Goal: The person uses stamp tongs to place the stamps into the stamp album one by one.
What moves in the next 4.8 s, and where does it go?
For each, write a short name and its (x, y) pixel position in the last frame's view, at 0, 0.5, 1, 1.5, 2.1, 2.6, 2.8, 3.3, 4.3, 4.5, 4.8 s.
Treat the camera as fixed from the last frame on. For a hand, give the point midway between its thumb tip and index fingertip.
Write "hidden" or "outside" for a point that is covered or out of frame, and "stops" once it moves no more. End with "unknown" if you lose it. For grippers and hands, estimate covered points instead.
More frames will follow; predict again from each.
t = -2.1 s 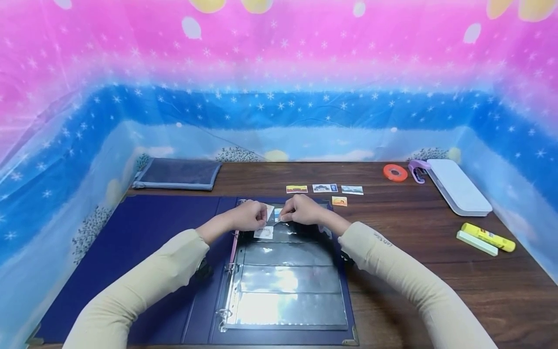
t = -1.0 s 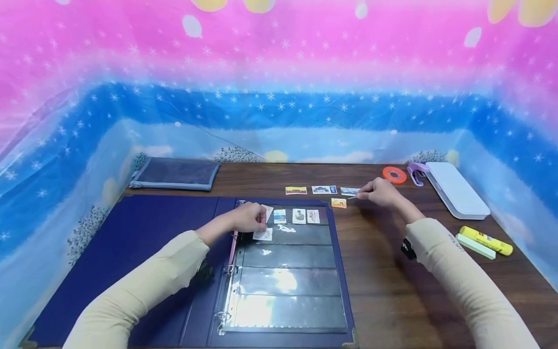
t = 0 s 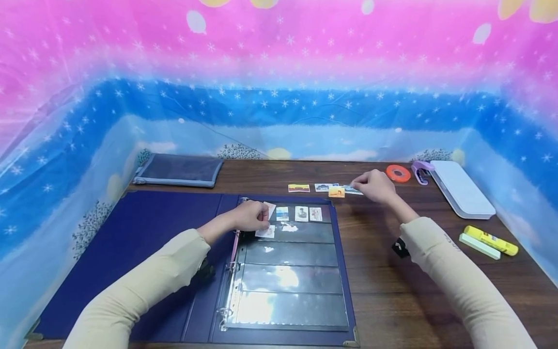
metal stamp tongs: (348, 186) (313, 207) (303, 217) (300, 222) (299, 226) (303, 216) (314, 204) (372, 185) (366, 181) (354, 182) (333, 199)
small orange stamp: (337, 192) (300, 215) (291, 226) (289, 230) (287, 233) stops
pale blue landscape stamp: (353, 190) (353, 190) (353, 190) (353, 190) (353, 190) (353, 190) (353, 190) (353, 190) (351, 185) (339, 187) (318, 206)
left hand: (262, 222) (262, 224) (263, 224) (263, 224) (264, 224) (264, 224) (265, 224) (273, 222) (278, 224) stops
right hand: (342, 185) (307, 204) (298, 213) (295, 216) (295, 219) (299, 212) (312, 199) (367, 183) (360, 179) (349, 181) (329, 195)

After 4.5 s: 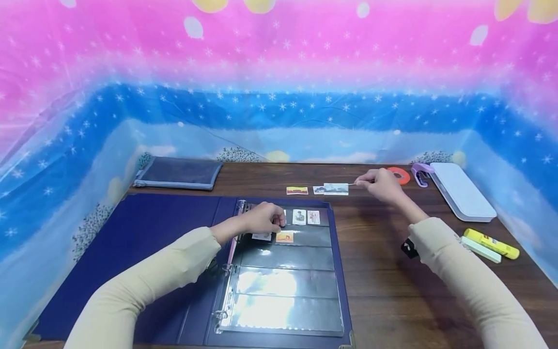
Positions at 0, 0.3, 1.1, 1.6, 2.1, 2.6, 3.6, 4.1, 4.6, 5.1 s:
metal stamp tongs: (352, 184) (331, 201) (325, 226) (325, 224) (326, 228) (330, 217) (343, 187) (343, 186) (337, 181) (301, 229)
pale blue landscape stamp: (337, 189) (315, 208) (308, 231) (310, 230) (309, 237) stops
white and dark blue stamp: (319, 190) (319, 190) (319, 190) (319, 190) (319, 190) (319, 190) (319, 190) (327, 189) (319, 186) (281, 237)
left hand: (276, 226) (277, 226) (281, 227) (281, 226) (281, 227) (278, 227) (262, 254) (262, 254) (259, 242) (257, 242)
right hand: (347, 183) (327, 197) (320, 219) (320, 217) (317, 223) (325, 212) (338, 184) (338, 183) (334, 180) (297, 221)

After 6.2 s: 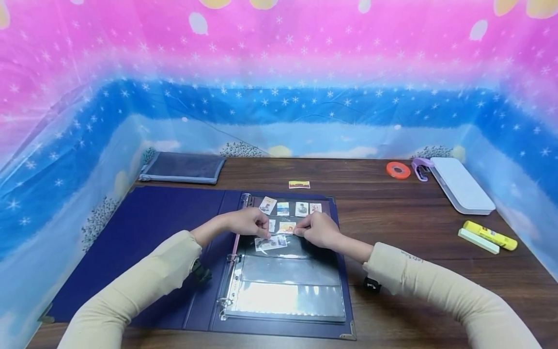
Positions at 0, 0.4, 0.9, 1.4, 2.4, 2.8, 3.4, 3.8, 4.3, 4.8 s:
metal stamp tongs: (289, 236) (289, 240) (291, 238) (314, 185) (314, 182) (313, 183) (312, 183) (314, 178) (317, 202) (322, 229)
yellow and red stamp: (299, 184) (299, 184) (299, 184) (299, 184) (299, 184) (299, 184) (297, 186) (299, 181) (300, 207) (307, 235)
left hand: (261, 233) (261, 233) (262, 236) (262, 236) (262, 236) (263, 236) (262, 236) (263, 235) (271, 234) (274, 237)
right hand: (289, 229) (288, 233) (288, 230) (310, 185) (310, 180) (311, 181) (309, 180) (312, 176) (315, 198) (321, 222)

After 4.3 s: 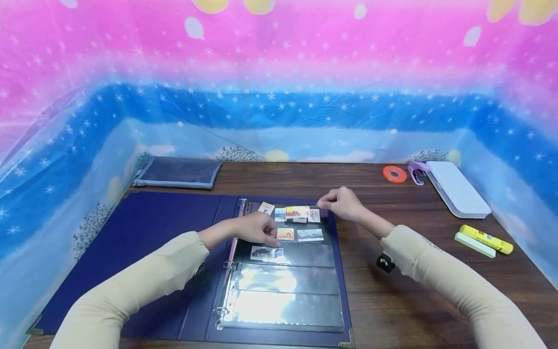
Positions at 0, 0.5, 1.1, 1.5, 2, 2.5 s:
metal stamp tongs: (314, 207) (320, 234) (322, 242) (322, 243) (321, 243) (324, 234)
yellow and red stamp: (297, 211) (304, 240) (304, 249) (304, 251) stops
right hand: (312, 202) (318, 227) (319, 237) (317, 236) (315, 237) (318, 228)

